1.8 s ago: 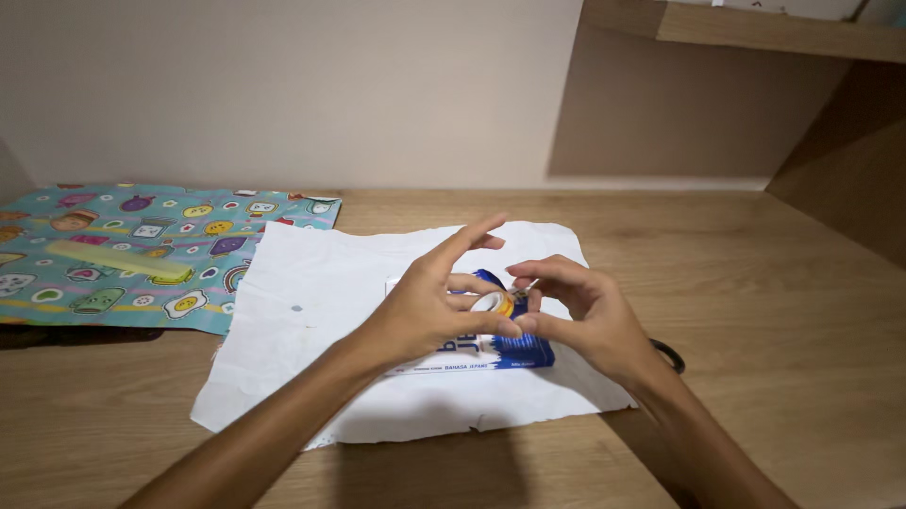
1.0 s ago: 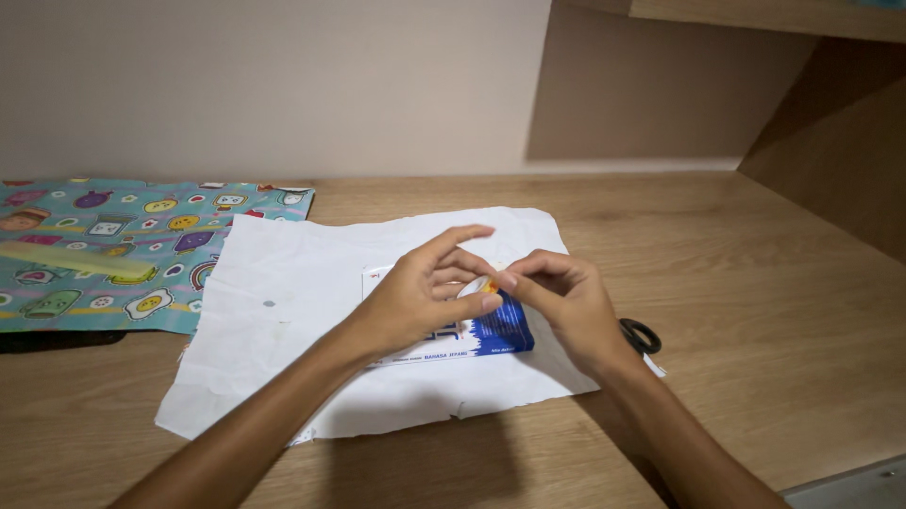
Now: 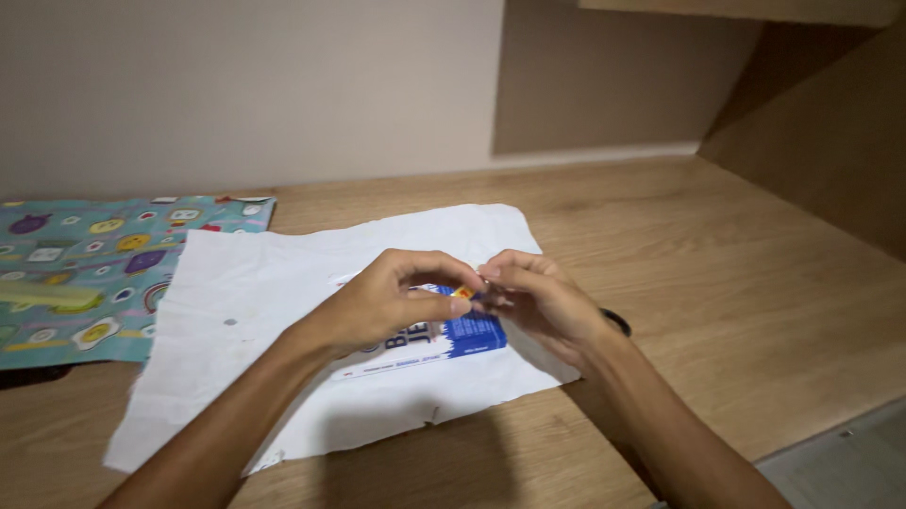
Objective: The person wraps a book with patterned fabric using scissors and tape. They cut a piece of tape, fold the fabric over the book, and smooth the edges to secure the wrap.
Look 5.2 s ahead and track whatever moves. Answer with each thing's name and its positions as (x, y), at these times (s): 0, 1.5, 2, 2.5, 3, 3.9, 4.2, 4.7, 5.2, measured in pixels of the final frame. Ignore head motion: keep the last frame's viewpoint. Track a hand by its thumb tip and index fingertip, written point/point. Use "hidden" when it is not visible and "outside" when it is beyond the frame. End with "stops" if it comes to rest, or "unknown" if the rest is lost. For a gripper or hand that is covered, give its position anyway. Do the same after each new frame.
small tape roll with yellow core: (463, 294) (482, 288) (473, 275) (472, 284) (471, 287) (463, 310) (471, 312) (477, 328) (481, 319)
black-handled scissors: (614, 321) (612, 270) (606, 312) (586, 306) (574, 302) (601, 293) (597, 294) (607, 299) (624, 307)
left hand: (465, 310)/(480, 294) (495, 299)/(507, 271) (492, 294)/(496, 255) (490, 304)/(494, 265) (487, 306)/(491, 265) (483, 313)/(486, 252) (478, 310)/(488, 248) (479, 329)/(494, 241) (491, 334)/(496, 225)
right hand: (492, 271)/(487, 281) (619, 292)/(625, 297) (626, 357)/(641, 341) (603, 348)/(621, 330) (594, 344)/(610, 329) (627, 317)/(637, 316) (618, 303)/(625, 308) (542, 277)/(528, 283) (503, 300)/(497, 301)

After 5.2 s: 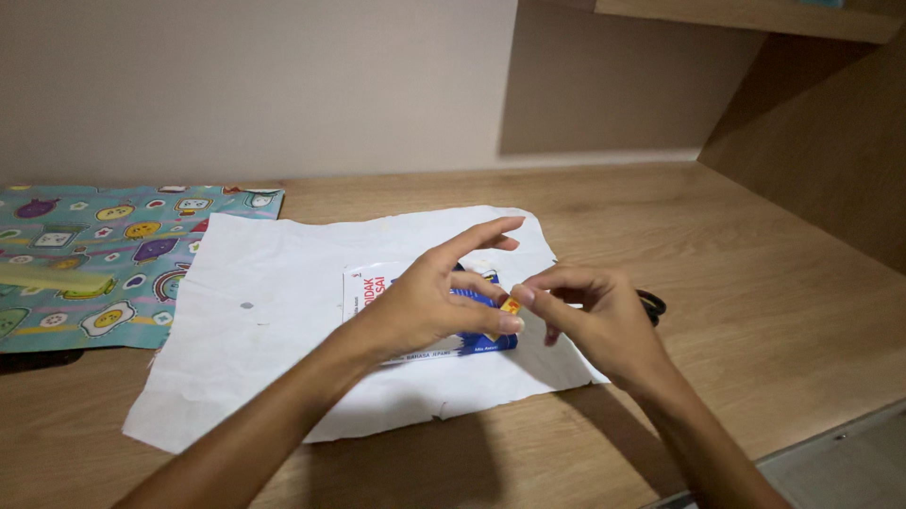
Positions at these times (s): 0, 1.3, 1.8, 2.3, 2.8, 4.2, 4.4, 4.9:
small tape roll with yellow core: (504, 312) (506, 333) (506, 338) (452, 263) (470, 251) (470, 263) stops
left hand: (516, 328)/(520, 221) (515, 357)/(535, 259) (513, 362)/(536, 271) (448, 234)/(447, 228) (456, 221)/(456, 221) (461, 240)/(471, 244) stops
right hand: (523, 296)/(516, 297) (544, 242)/(526, 251) (541, 248)/(548, 269) (564, 266)/(553, 266) (529, 288)/(515, 265) (503, 288)/(505, 289) (503, 292)/(507, 292) (505, 282)/(506, 295)

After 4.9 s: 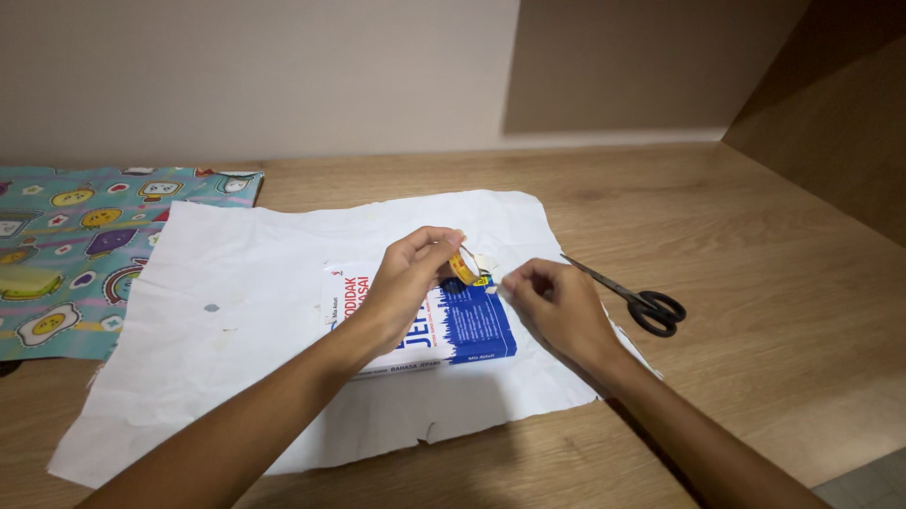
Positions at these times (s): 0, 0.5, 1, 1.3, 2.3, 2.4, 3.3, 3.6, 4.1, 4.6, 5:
small tape roll with yellow core: (464, 266) (464, 267) (462, 265) (461, 265) (383, 263) (371, 270) (379, 325) (373, 346) (389, 320) (399, 311) (432, 329)
left hand: (457, 238)/(466, 243) (456, 238)/(466, 245) (455, 237)/(464, 244) (455, 235)/(464, 245) (398, 291)/(387, 219) (389, 299)/(372, 219) (368, 292)/(374, 282) (369, 303)/(372, 299) (381, 290)/(389, 291) (400, 267)/(409, 271) (434, 281)/(449, 299)
right hand: (504, 286)/(506, 301) (500, 289)/(505, 294) (502, 310)/(502, 307) (503, 320)/(501, 316) (429, 293)/(418, 234) (399, 329)/(391, 228) (372, 365)/(361, 293) (366, 394)/(360, 302) (381, 360)/(385, 295) (447, 339)/(447, 275) (634, 308)/(625, 299)

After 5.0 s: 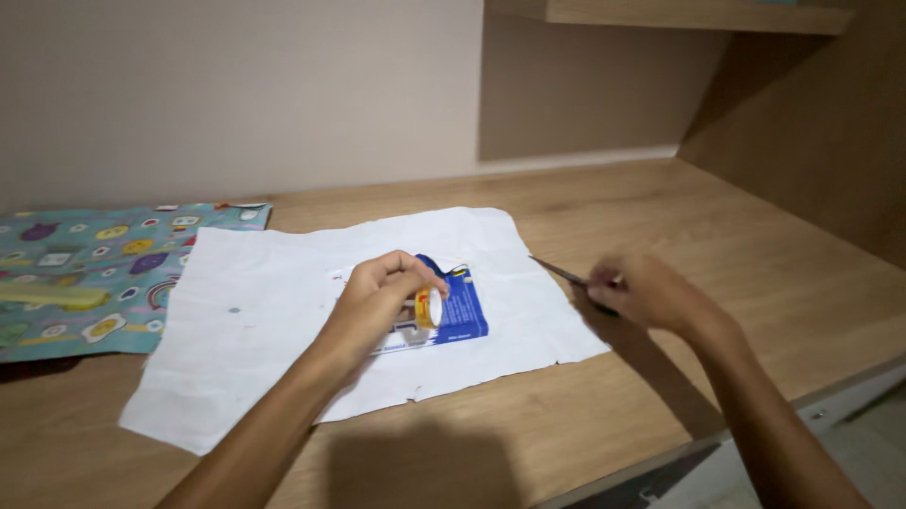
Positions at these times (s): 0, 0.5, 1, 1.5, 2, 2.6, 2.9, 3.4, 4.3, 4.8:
small tape roll with yellow core: (428, 307) (417, 297) (390, 298) (378, 302) (375, 309) (381, 312) (388, 315) (396, 318) (389, 298) (388, 300)
black-handled scissors: (583, 286) (597, 286) (596, 279) (408, 249) (375, 249) (377, 252) (385, 251) (393, 253) (404, 243) (403, 245)
left hand: (427, 270)/(440, 284) (417, 264)/(427, 276) (388, 266)/(398, 274) (378, 267)/(382, 276) (374, 272)/(376, 279) (376, 277)/(377, 282) (382, 279)/(386, 287) (386, 281)/(393, 294) (388, 317)/(395, 279) (386, 319)/(399, 280)
right hand: (593, 291)/(587, 286) (622, 300)/(627, 292) (603, 281)/(603, 277) (428, 287)/(422, 260) (398, 277)/(392, 245) (386, 282)/(393, 252) (393, 280)/(397, 254) (397, 280)/(401, 254) (400, 275)/(409, 253) (403, 278)/(411, 258)

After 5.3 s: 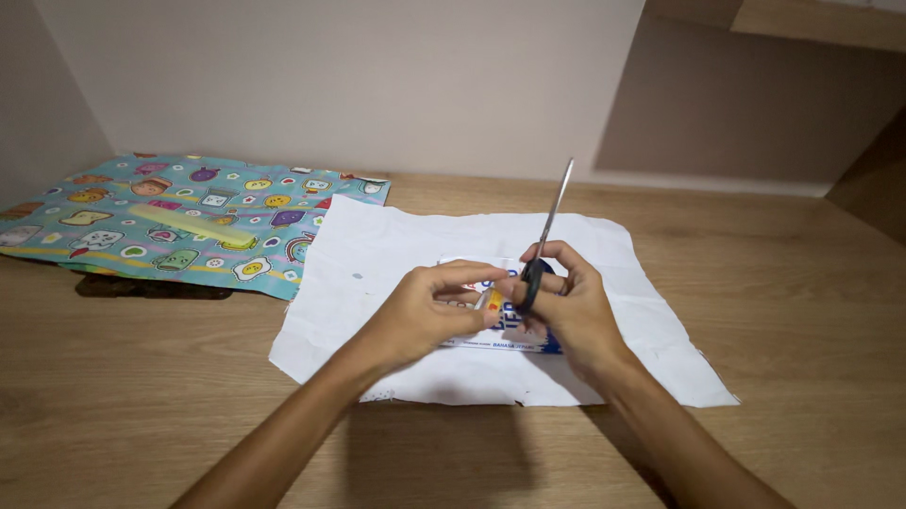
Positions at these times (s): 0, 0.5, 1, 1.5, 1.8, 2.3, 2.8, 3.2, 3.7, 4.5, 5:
small tape roll with yellow core: (491, 304) (495, 304) (501, 302) (507, 289) (505, 301) (499, 313) (493, 330) (490, 322) (497, 315) (489, 298) (485, 300)
black-handled scissors: (539, 254) (538, 251) (541, 243) (548, 235) (551, 232) (542, 233) (552, 228) (582, 245) (565, 263) (578, 269) (582, 273)
left hand: (494, 320)/(508, 279) (494, 324)/(508, 281) (500, 320)/(512, 279) (500, 307)/(503, 240) (504, 327)/(518, 246) (499, 339)/(523, 282) (495, 354)/(517, 284) (490, 345)/(503, 262) (499, 345)/(508, 239) (491, 320)/(507, 260) (490, 324)/(496, 244)
right hand: (506, 286)/(521, 263) (508, 286)/(521, 260) (515, 282)/(523, 250) (520, 264)/(525, 241) (528, 255)/(537, 236) (527, 259)/(529, 242) (533, 249)/(536, 237) (558, 269)/(561, 262) (541, 285)/(541, 279) (554, 296)/(554, 291) (557, 309)/(557, 300)

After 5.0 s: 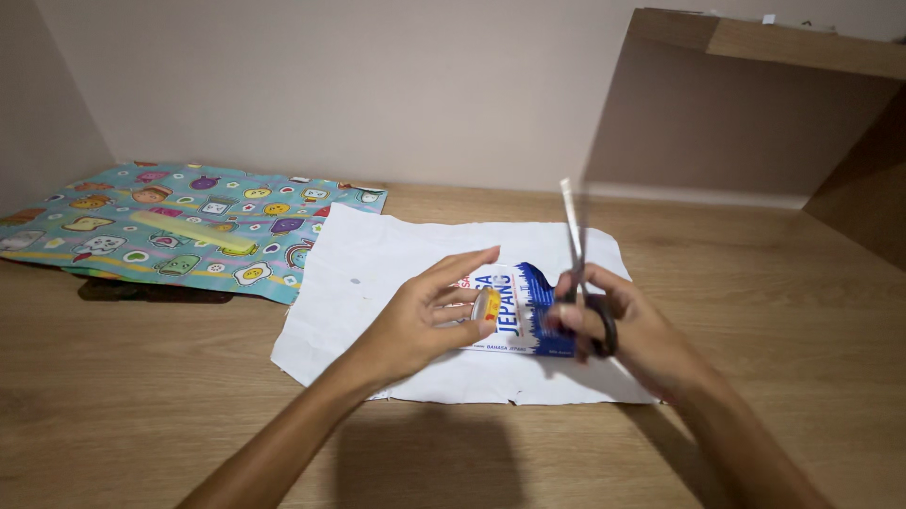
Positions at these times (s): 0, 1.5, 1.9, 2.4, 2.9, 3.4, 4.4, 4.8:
small tape roll with yellow core: (487, 307) (506, 320) (505, 319) (499, 320) (487, 317) (485, 323) (527, 331) (553, 329)
black-handled scissors: (579, 280) (567, 258) (571, 257) (579, 264) (603, 339) (590, 333) (688, 345) hidden
left hand: (492, 330)/(497, 252) (511, 344)/(511, 265) (508, 341)/(527, 294) (501, 341)/(520, 287) (490, 341)/(507, 288) (488, 347)/(505, 294) (532, 354)/(546, 279) (556, 353)/(571, 273)
right hand: (556, 315)/(555, 307) (529, 279)/(547, 261) (532, 279)/(546, 260) (562, 271)/(558, 287) (597, 382)/(598, 362) (593, 382)/(593, 361) (691, 372)/(710, 368) (620, 311)/(613, 304)

